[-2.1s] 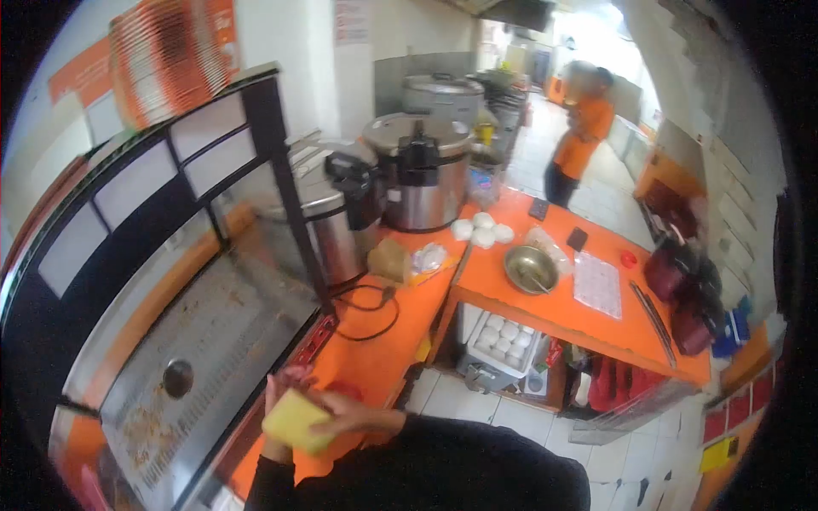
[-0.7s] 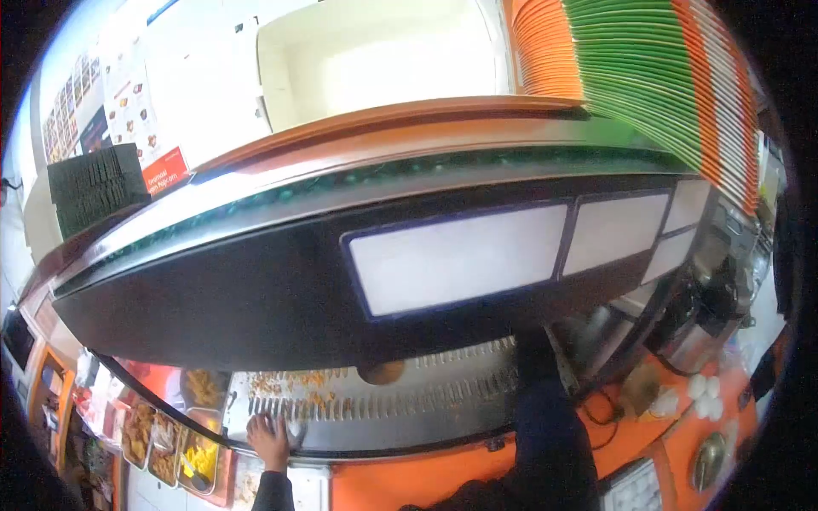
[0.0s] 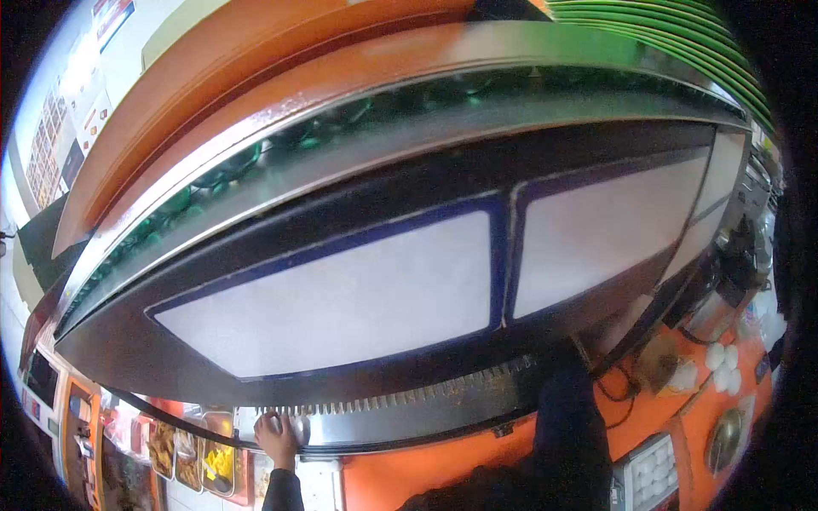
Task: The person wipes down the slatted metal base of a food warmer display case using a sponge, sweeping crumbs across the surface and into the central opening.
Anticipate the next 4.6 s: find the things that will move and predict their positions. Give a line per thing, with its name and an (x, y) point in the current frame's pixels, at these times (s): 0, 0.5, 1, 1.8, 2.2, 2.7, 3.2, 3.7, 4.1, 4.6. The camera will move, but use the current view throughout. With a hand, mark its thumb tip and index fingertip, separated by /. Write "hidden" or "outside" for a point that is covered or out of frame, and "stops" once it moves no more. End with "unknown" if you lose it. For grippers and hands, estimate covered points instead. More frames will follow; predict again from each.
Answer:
yellow sponge: hidden hidden hidden hidden hidden (421, 337) hidden hidden hidden (454, 312)

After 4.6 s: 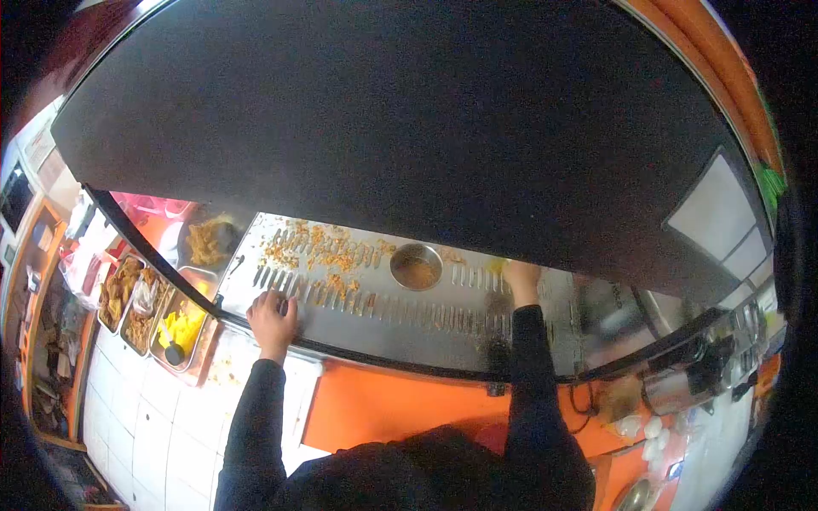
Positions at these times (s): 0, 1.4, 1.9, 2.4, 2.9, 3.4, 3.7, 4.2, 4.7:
yellow sponge: (500, 264) (474, 257) (432, 226) (413, 218) (420, 244) stops
right hand: (504, 251)/(514, 232) (483, 241)/(494, 218) (438, 228)/(440, 208) (426, 210)/(423, 198) (434, 235)/(429, 221) (451, 199)/(453, 186) (442, 195)/(444, 183) (446, 234)/(441, 222) (428, 248)/(426, 237)

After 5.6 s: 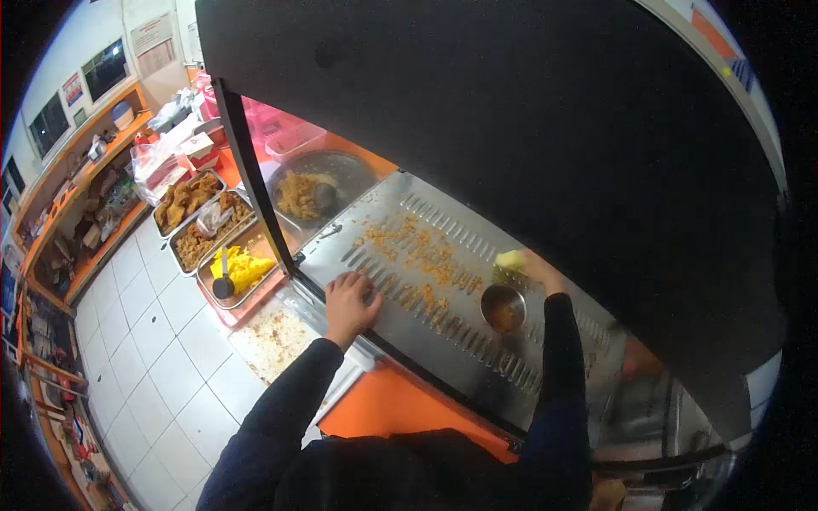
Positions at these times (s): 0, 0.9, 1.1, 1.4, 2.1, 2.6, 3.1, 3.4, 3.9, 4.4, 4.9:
yellow sponge: (511, 261) (555, 305) (536, 306) (540, 298) (572, 332) (590, 351) (577, 359) (574, 413) (537, 360) (539, 324) (492, 284)
left hand: (379, 295)/(369, 288) (379, 295)/(371, 289) (380, 296)/(370, 290) (379, 294)/(372, 288) (380, 296)/(374, 292) (377, 293)/(372, 289) (378, 294)/(372, 291) (379, 294)/(373, 291) (376, 294)/(370, 291) (378, 296)/(374, 290) (397, 291)/(397, 279)
right hand: (524, 263)/(521, 254) (552, 311)/(562, 303) (532, 315)/(541, 307) (537, 297)/(550, 283) (619, 344)/(633, 337) (616, 339)/(629, 328) (580, 369)/(585, 353) (562, 420)/(578, 414) (539, 371)/(551, 356) (544, 327)/(550, 310) (493, 296)/(504, 287)

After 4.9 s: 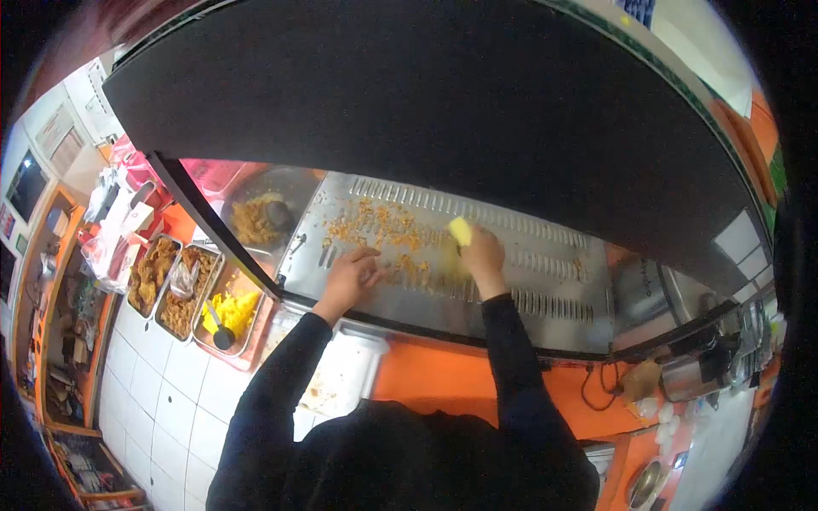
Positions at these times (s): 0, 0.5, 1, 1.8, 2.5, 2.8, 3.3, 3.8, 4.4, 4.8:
yellow sponge: (460, 233) (438, 233) (337, 237) (333, 198) (375, 181) (391, 175) (355, 182) (424, 213) (413, 233) (298, 272)
left hand: (380, 273)/(376, 262) (330, 274)/(326, 265) (317, 284)/(298, 254) (320, 289)/(297, 254) (318, 287)/(302, 255) (318, 282)/(298, 252) (321, 284)/(304, 253) (325, 275)/(307, 244) (319, 262)/(309, 240) (300, 342)/(299, 326)
right hand: (465, 242)/(472, 231) (436, 236)/(449, 217) (338, 239)/(347, 216) (326, 192)/(336, 178) (335, 158)/(347, 154) (390, 156)/(403, 149) (359, 178)/(362, 158) (433, 206)/(439, 190) (419, 230)/(430, 211) (299, 270)/(297, 249)

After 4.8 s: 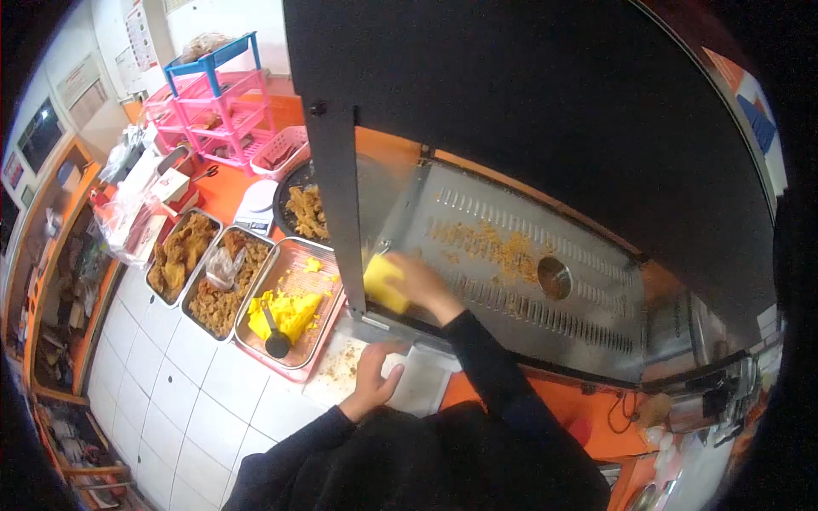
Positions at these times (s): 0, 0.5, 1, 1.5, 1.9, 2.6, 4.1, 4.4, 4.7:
yellow sponge: (386, 282) (412, 259) (457, 307) (421, 245) (473, 236) (548, 259) (555, 264) (533, 242) (544, 269)
left hand: (399, 364)/(399, 347) (381, 354)/(376, 338) (423, 288)/(413, 265) (419, 285)/(409, 257) (419, 286)/(416, 263) (422, 288)/(412, 267) (418, 291)/(413, 277) stops
right hand: (389, 281)/(387, 256) (419, 259)/(430, 238) (462, 307)/(471, 279) (427, 246)/(434, 219) (480, 236)/(490, 212) (557, 251)/(560, 243) (581, 248)/(582, 240) (547, 236)/(549, 228) (549, 257)/(547, 256)

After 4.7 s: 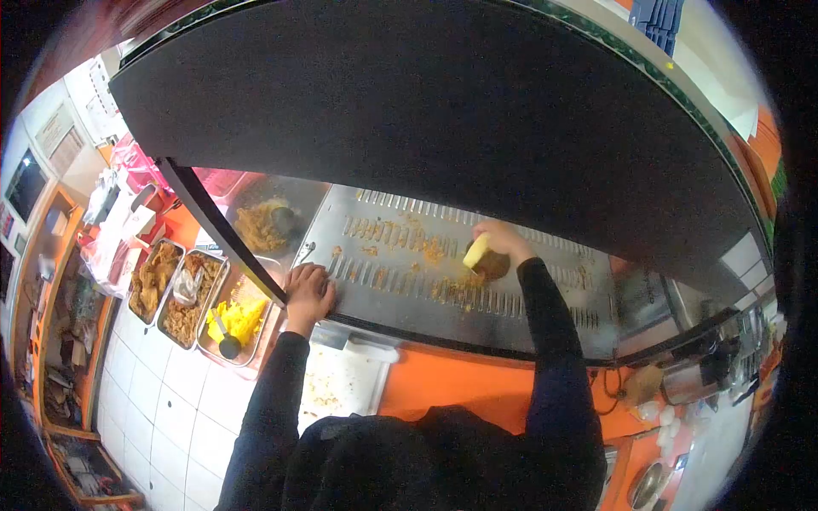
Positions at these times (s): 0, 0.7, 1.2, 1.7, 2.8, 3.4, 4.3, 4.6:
yellow sponge: (477, 250) (495, 252) (520, 264) (503, 252) (545, 280) hidden hidden hidden
right hand: (481, 238)/(479, 236) (500, 256)/(504, 237) (527, 268)/(535, 249) (501, 262)/(513, 248) (543, 291)/(555, 279) (599, 258)/(607, 250) (604, 262)/(608, 257) (597, 263)/(601, 258)

